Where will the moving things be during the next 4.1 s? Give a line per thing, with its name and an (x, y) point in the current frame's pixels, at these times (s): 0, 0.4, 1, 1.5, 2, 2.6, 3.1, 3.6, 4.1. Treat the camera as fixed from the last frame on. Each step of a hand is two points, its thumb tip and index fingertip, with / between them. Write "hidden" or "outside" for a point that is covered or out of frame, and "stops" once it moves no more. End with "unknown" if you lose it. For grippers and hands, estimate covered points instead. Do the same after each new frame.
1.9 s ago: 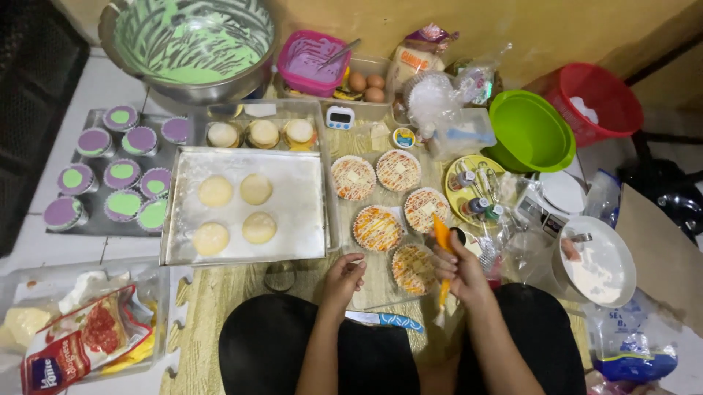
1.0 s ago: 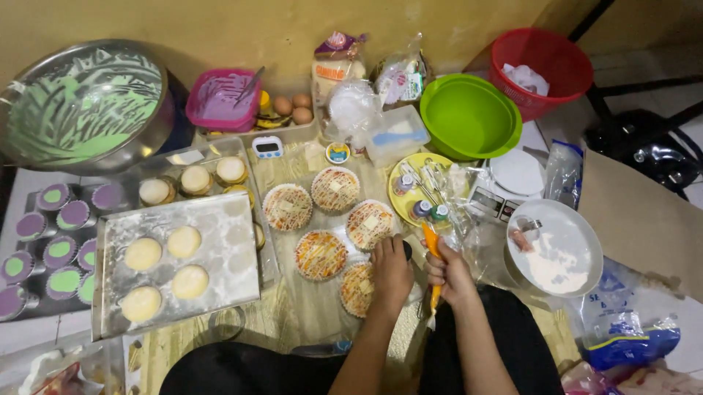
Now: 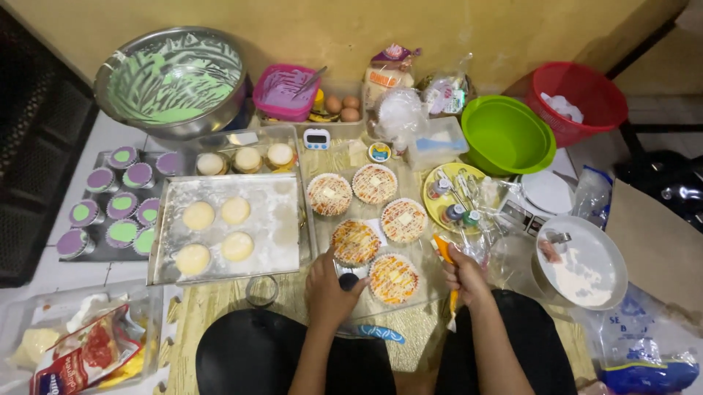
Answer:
orange sauce piping bag: (447, 257) (442, 246) (411, 216) (408, 209) (404, 223) (418, 214) (421, 216) (410, 241) (421, 233)
left hand: (369, 280)/(331, 246) (340, 237)/(329, 221) (325, 230)/(327, 225) (321, 230)/(327, 226) stops
right hand: (450, 243)/(437, 253) (435, 241)/(429, 247) (405, 217)/(409, 222) (407, 212)/(412, 220) (405, 231)/(407, 239) (417, 222)/(422, 224) (417, 223)/(424, 224) (407, 248)/(413, 249) (418, 238)/(424, 243)

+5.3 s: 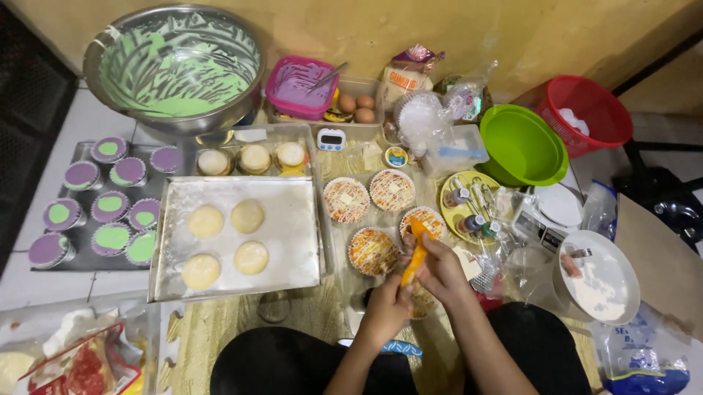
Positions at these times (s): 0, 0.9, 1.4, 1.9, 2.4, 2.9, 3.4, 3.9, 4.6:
orange sauce piping bag: (417, 248) (373, 214) (368, 206) (378, 199) (388, 194) (388, 194) (395, 187) (361, 194) hidden
left hand: (408, 287)/(411, 294) (368, 233)/(374, 218) (367, 236)/(376, 236) (384, 252)/(381, 262) (395, 261)/(390, 270) (403, 269)/(399, 277) (410, 275)/(399, 283) (284, 217)/(303, 214) (284, 214)/(302, 213)
right hand: (422, 232)/(410, 234) (362, 222)/(353, 220) (364, 206)/(364, 216) (378, 195)/(380, 205) (386, 198)/(387, 206) (386, 203)/(376, 207) (390, 188)/(379, 182) (361, 200)/(360, 191) (349, 203)/(351, 195)

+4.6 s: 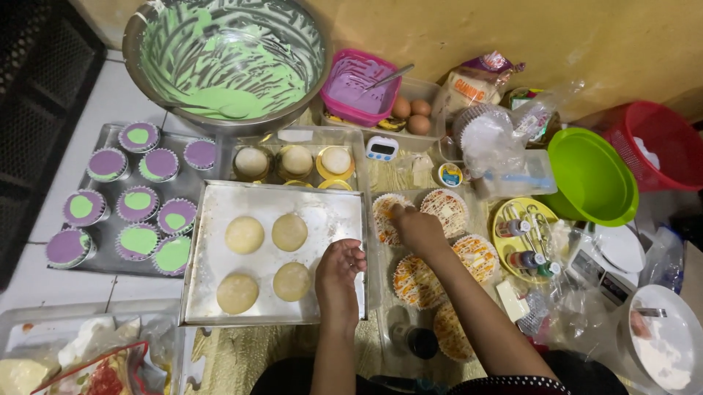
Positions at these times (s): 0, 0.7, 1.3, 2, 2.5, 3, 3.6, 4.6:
orange sauce piping bag: hidden hidden (405, 211) hidden hidden (419, 224) (424, 226) (466, 232)
right hand: (396, 226)/(398, 217) (417, 210)/(418, 202) (407, 221)/(412, 221) (405, 248)/(409, 236) (402, 257)/(404, 253) (424, 238)/(425, 234) (430, 238)/(431, 234) (461, 226)/(452, 231)

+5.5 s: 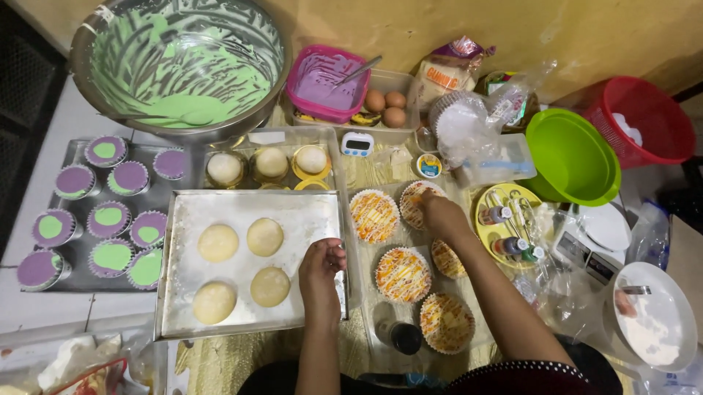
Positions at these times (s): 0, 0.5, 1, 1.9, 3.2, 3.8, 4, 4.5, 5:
orange sauce piping bag: hidden hidden hidden hidden hidden hidden hidden (483, 267) (464, 334)
left hand: (322, 247)/(339, 243) (321, 246)/(338, 242) (322, 246)/(338, 242) (321, 246)/(336, 241) (320, 246)/(337, 242) (321, 246)/(337, 242) (322, 246)/(337, 242) (336, 250)/(346, 248) (438, 357)/(434, 339)
right hand: (420, 208)/(424, 203) (424, 215)/(425, 215) (446, 207)/(445, 207) (434, 247)/(437, 238) (444, 220)/(441, 220) (450, 216)/(450, 218) (451, 216)/(452, 214) (466, 222)/(455, 226) (455, 300)/(435, 297)

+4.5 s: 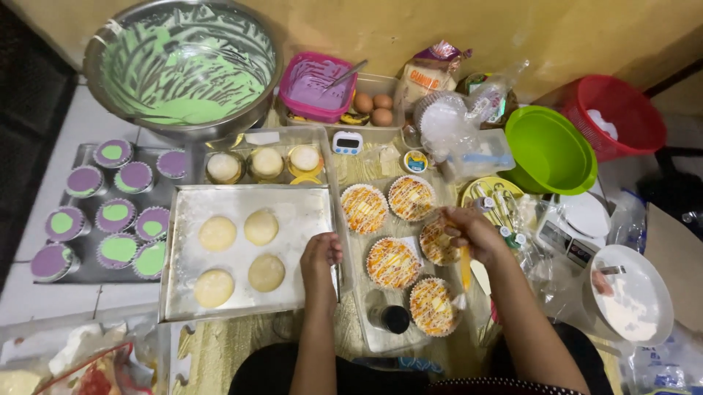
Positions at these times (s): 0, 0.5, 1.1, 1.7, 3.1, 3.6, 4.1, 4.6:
orange sauce piping bag: (464, 250) (441, 302) (301, 350) outside stops
spice jar with black flip cap: (390, 318) (390, 318) (390, 318) (390, 318) (404, 333) (444, 346) stops
left hand: (326, 237)/(336, 236) (421, 331)/(418, 315) (273, 382)/(243, 369) (292, 320)/(302, 305) (412, 331)/(391, 307) (424, 354)/(410, 317) (419, 354)/(417, 326) (418, 357)/(413, 335)
right hand: (448, 210)/(438, 215) (433, 275)/(416, 272) (319, 333)/(315, 333) (132, 378)/(123, 343) (443, 338)/(437, 308) (461, 340)/(446, 323) (463, 337)/(451, 323) (454, 332)/(449, 312)

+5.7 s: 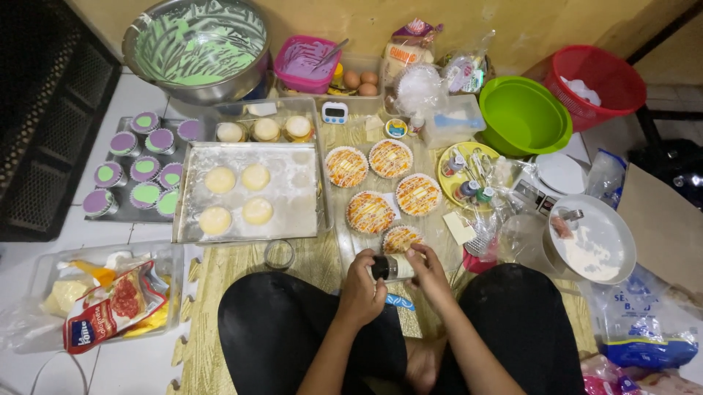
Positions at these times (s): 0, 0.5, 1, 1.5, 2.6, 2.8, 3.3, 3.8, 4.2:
spice jar with black flip cap: (395, 267) (395, 272) (398, 270) (398, 271) (407, 264) (413, 253) (424, 239) (426, 235) (429, 235)
left hand: (380, 280)/(374, 262) (376, 269)/(373, 253) (377, 284)/(370, 256) (377, 287)/(373, 262) (366, 264)/(360, 252) (365, 255)/(357, 241) (347, 249)/(353, 250) (350, 251)/(355, 250) (352, 251)/(358, 253)
right hand: (409, 250)/(408, 248) (404, 257)/(410, 241) (395, 263)/(406, 242) (394, 263)/(405, 247) (420, 250)/(415, 245) (429, 246)/(425, 247) (415, 250)/(459, 225) (415, 245)/(461, 222) (420, 244)/(466, 222)

